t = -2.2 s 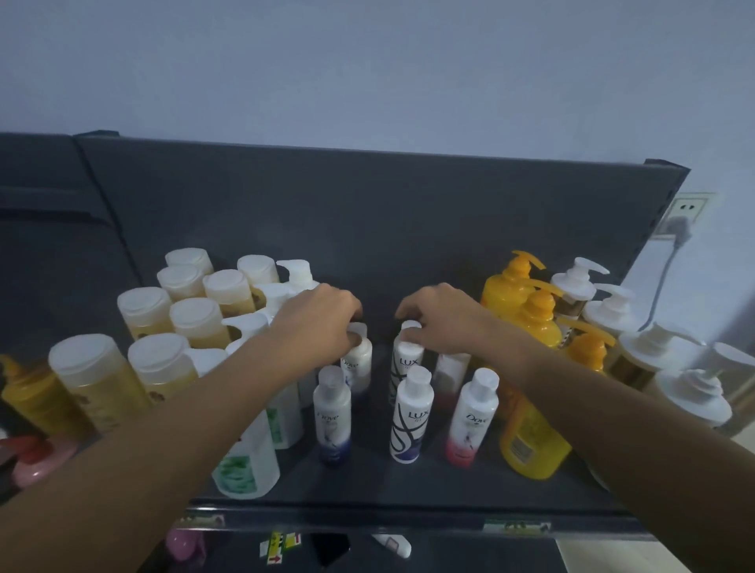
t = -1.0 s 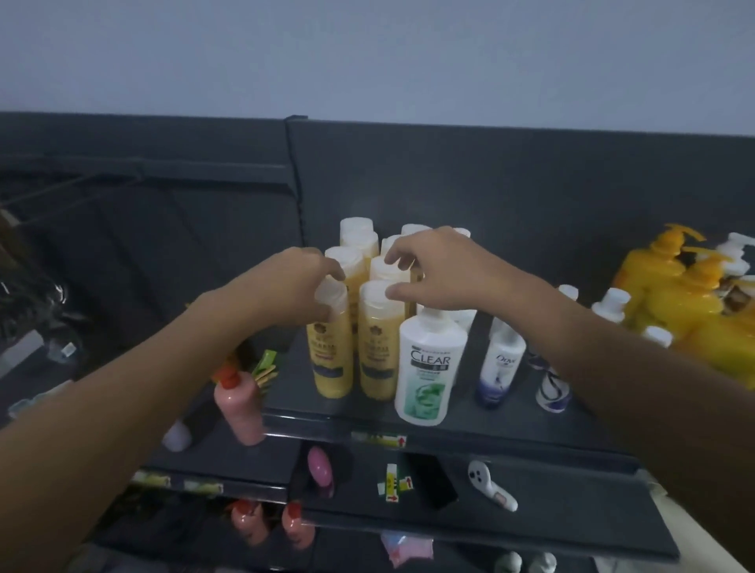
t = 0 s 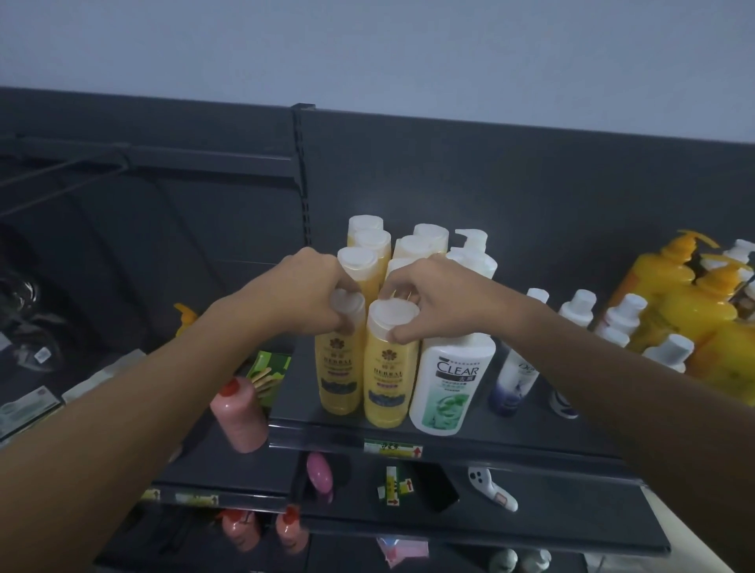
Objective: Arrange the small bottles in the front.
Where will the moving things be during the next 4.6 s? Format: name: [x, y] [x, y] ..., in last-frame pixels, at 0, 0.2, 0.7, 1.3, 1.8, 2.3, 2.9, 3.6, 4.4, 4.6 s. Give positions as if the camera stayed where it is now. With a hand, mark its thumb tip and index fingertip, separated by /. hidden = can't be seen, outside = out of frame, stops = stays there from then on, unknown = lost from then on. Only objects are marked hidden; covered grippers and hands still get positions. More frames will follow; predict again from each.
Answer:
yellow shampoo bottle with white cap: [360, 269] [360, 269] [360, 269] [359, 280] [350, 283] stops
yellow shampoo bottle with white cap: [374, 245] [374, 245] [374, 245] [374, 245] [374, 245] [374, 245] [372, 255] [362, 252] [355, 248] [355, 248]
yellow shampoo bottle with white cap: [413, 248] [413, 248] [413, 248] [413, 248] [413, 248] [413, 248] [410, 257] [398, 257] stops
left hand: [357, 331]/[361, 294] [355, 332]/[357, 293] [367, 324]/[354, 291] [365, 276]/[379, 251] [354, 285]/[374, 260] [376, 237]/[376, 223] [379, 248]/[388, 229] [363, 252]/[374, 233] [379, 228]/[382, 210] [376, 228]/[380, 211]
right hand: [388, 332]/[381, 301] [390, 332]/[386, 300] [387, 310]/[387, 285] [400, 283]/[394, 255] [396, 290]/[387, 263] [408, 238]/[400, 218] [413, 254]/[402, 228] [405, 260]/[390, 240] [429, 244]/[416, 221] [434, 241]/[413, 222]

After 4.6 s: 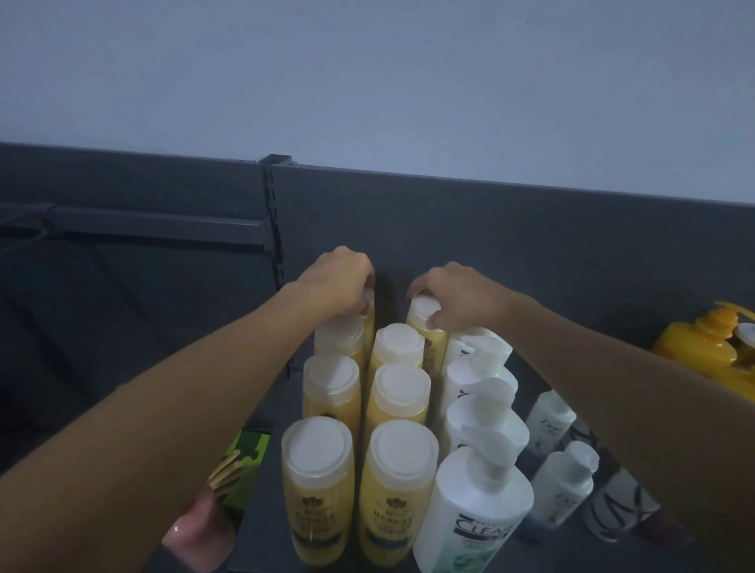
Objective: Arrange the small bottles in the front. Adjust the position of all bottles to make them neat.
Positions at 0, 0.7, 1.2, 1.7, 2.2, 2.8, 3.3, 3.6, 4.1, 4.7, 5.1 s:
yellow shampoo bottle with white cap: [365, 307] [349, 304] [344, 302] stops
yellow shampoo bottle with white cap: [427, 325] [396, 311] stops
white Clear pump bottle: [474, 514] [474, 514] [474, 514] [466, 515] [474, 508] [487, 504] stops
white Clear pump bottle: [485, 429] [485, 429] [485, 429] [500, 436] [510, 432] [518, 420] [518, 419] [502, 412] stops
white Clear pump bottle: [479, 382] [479, 382] [479, 382] [479, 382] [479, 382] [479, 382] [479, 382] [479, 382] [493, 365] [490, 364] [498, 359]
white Clear pump bottle: [479, 348] [479, 348] [479, 348] [479, 348] [479, 348] [479, 348] [479, 348] [479, 348] [468, 328] [461, 322] [472, 324]
left hand: [366, 302]/[369, 280] [350, 299]/[359, 278] [379, 292]/[379, 275] [541, 456]/[515, 433] [537, 478]/[529, 429] [557, 470]/[547, 412] [564, 473]/[553, 412] [539, 466]/[517, 392] [486, 309]/[502, 287] [491, 309]/[497, 311] [501, 297]/[499, 288]
right hand: [436, 319]/[409, 293] [404, 313]/[375, 293] [417, 305]/[398, 266] [508, 396]/[491, 379] [529, 400]/[534, 426] [524, 403]/[503, 394] [526, 402]/[500, 381] [549, 359]/[522, 336] [493, 360]/[486, 341] [485, 360]/[481, 338] [524, 345]/[529, 338]

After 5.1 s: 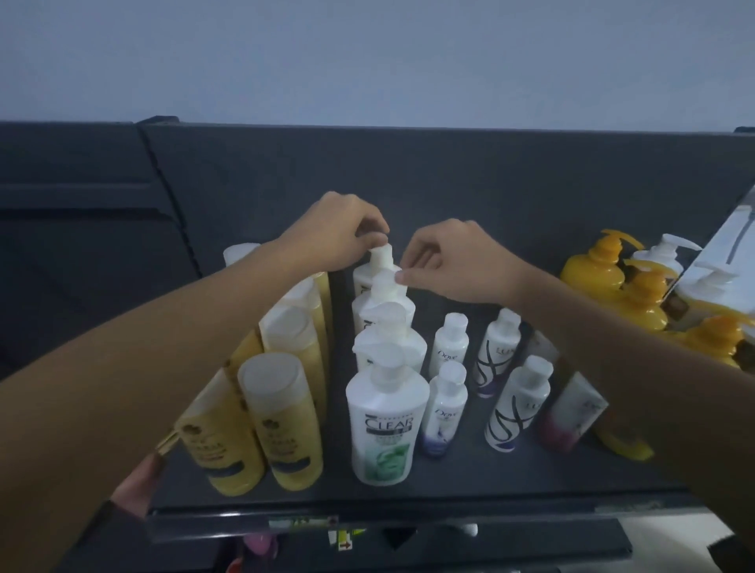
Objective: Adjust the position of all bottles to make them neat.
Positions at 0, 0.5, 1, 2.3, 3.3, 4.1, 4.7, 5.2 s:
white Clear pump bottle: [386, 423] [387, 425] [391, 429] [464, 469] stops
white Clear pump bottle: [390, 343] [374, 340] [380, 335] [401, 330] stops
small white and blue Dove bottle: [442, 410] [442, 410] [442, 410] [466, 422] [470, 427] stops
small white and blue Dove bottle: [449, 343] hidden hidden hidden [456, 347] [472, 370] stops
small white Lux bottle: [518, 404] [518, 404] [518, 404] [519, 418] stops
small white and pink Dove bottle: [540, 347] [540, 347] [540, 347] [540, 347] [540, 347] [549, 352] [565, 361] [568, 358]
left hand: [384, 237]/[387, 229] [401, 326]/[407, 307] [392, 322]/[404, 298] [502, 393]/[487, 361] [460, 333]/[460, 319] [583, 324]/[568, 311] [573, 332]/[592, 344] [587, 327]/[606, 344]
right hand: [394, 276]/[403, 270] [376, 387]/[384, 364] [385, 387]/[398, 354] [539, 387]/[525, 373] [510, 332]/[493, 316] [600, 372]/[586, 352] [602, 386]/[582, 374] [605, 387]/[580, 358]

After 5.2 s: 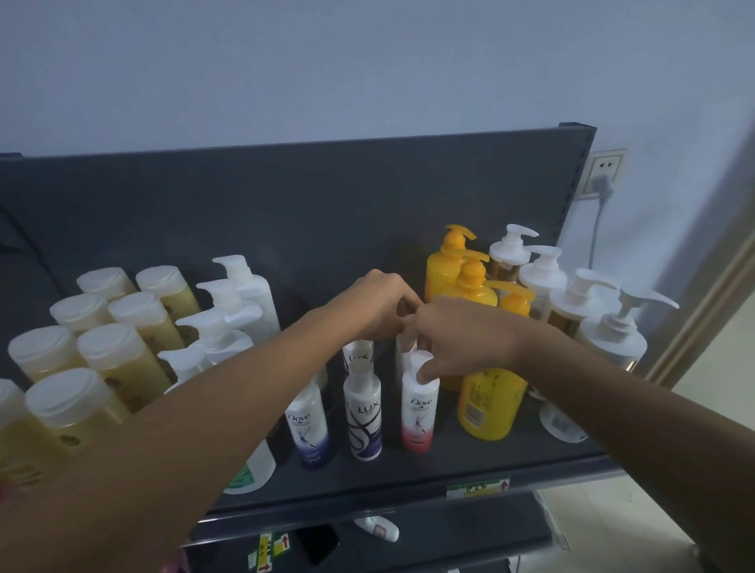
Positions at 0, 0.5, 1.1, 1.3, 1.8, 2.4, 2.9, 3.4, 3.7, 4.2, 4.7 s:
large yellow pump bottle: [493, 390] [498, 373] [494, 376] [489, 383] [485, 384] stops
large yellow pump bottle: [470, 286] [464, 319] [459, 322] [455, 322] [461, 313] [467, 299] stops
large yellow pump bottle: [446, 266] [446, 266] [446, 266] [446, 266] [446, 266] [450, 265] [453, 265] [486, 252] stops
white and gold pump bottle: [593, 372] [593, 372] [593, 372] [593, 372] [593, 372] [593, 372] [593, 372] [612, 372] [616, 371] [606, 372] [576, 373]
white and gold pump bottle: [572, 308] [572, 308] [572, 308] [572, 308] [572, 308] [572, 308] [572, 308] [626, 327] [613, 325] [587, 329] [555, 324]
left hand: [408, 317]/[416, 330] [471, 274]/[442, 250] [472, 278]/[481, 263] [471, 278]/[477, 263] [488, 263]/[483, 256] [469, 247]/[465, 227] [452, 229]/[466, 208] [599, 293]/[602, 267] [597, 299]/[594, 278] [570, 290]/[582, 285] [566, 294]/[572, 276]
right hand: [411, 371]/[400, 346] [487, 312]/[485, 272] [492, 333]/[485, 305] [481, 338]/[473, 306] [478, 339]/[475, 294] [476, 321]/[476, 284] [538, 286]/[541, 255] [604, 325]/[595, 308] [613, 328]/[597, 305] [610, 326]/[597, 304] [584, 324]/[579, 301]

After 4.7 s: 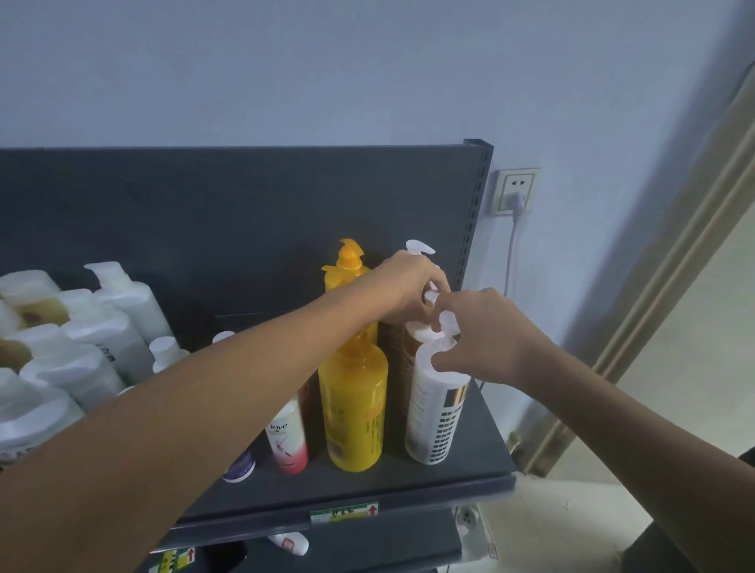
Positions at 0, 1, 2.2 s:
white and gold pump bottle: [416, 348] [425, 333] [425, 333]
white and gold pump bottle: [416, 249] [413, 263] [411, 264]
left hand: [439, 317]/[449, 298] [421, 245]/[428, 245] [423, 255]/[429, 247]
right hand: [436, 352]/[438, 326] [419, 266]/[425, 261] [412, 266]/[432, 265]

